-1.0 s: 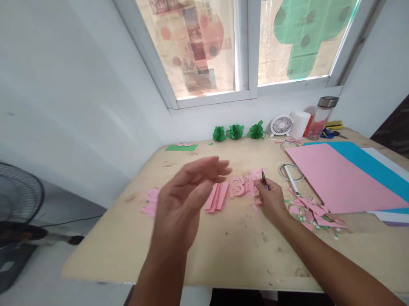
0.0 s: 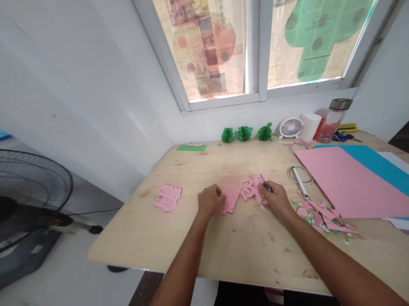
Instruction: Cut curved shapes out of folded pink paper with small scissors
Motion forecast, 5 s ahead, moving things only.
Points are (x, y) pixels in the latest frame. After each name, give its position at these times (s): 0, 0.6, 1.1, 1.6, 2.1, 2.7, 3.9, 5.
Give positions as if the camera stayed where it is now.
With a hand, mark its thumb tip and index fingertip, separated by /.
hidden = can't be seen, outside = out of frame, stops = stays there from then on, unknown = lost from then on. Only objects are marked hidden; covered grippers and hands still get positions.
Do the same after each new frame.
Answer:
small dark scissors: (267, 185) (266, 185) (272, 181) (274, 182) (264, 187) (273, 180) (262, 194) (261, 196)
folded pink paper strip: (225, 198) (223, 200) (214, 201) (201, 193) (247, 185) (255, 183) (239, 176) (240, 178)
left hand: (222, 196)/(221, 196) (217, 195)/(217, 197) (208, 195)/(206, 198) (201, 189)/(198, 193) (243, 180)/(240, 184) (260, 184)/(259, 188) (249, 178)/(252, 184) (253, 181)/(254, 186)
right hand: (258, 185)/(262, 192) (261, 186)/(265, 195) (264, 181)/(262, 181) (264, 181)/(263, 182) (255, 188)/(254, 191) (263, 180)/(264, 185) (262, 184)/(258, 197) (259, 185)/(257, 199)

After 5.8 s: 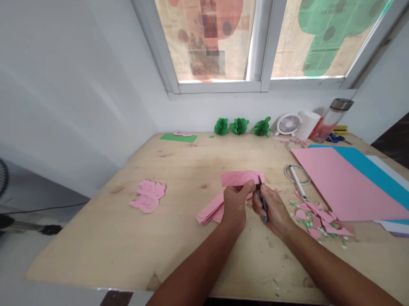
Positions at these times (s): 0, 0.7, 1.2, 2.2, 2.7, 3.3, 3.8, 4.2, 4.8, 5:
right hand: (263, 186)/(260, 204) (262, 186)/(261, 204) (262, 186)/(261, 202) (259, 186)/(256, 198) (259, 186)/(254, 197) (258, 186)/(255, 197) (255, 188)/(252, 199) stops

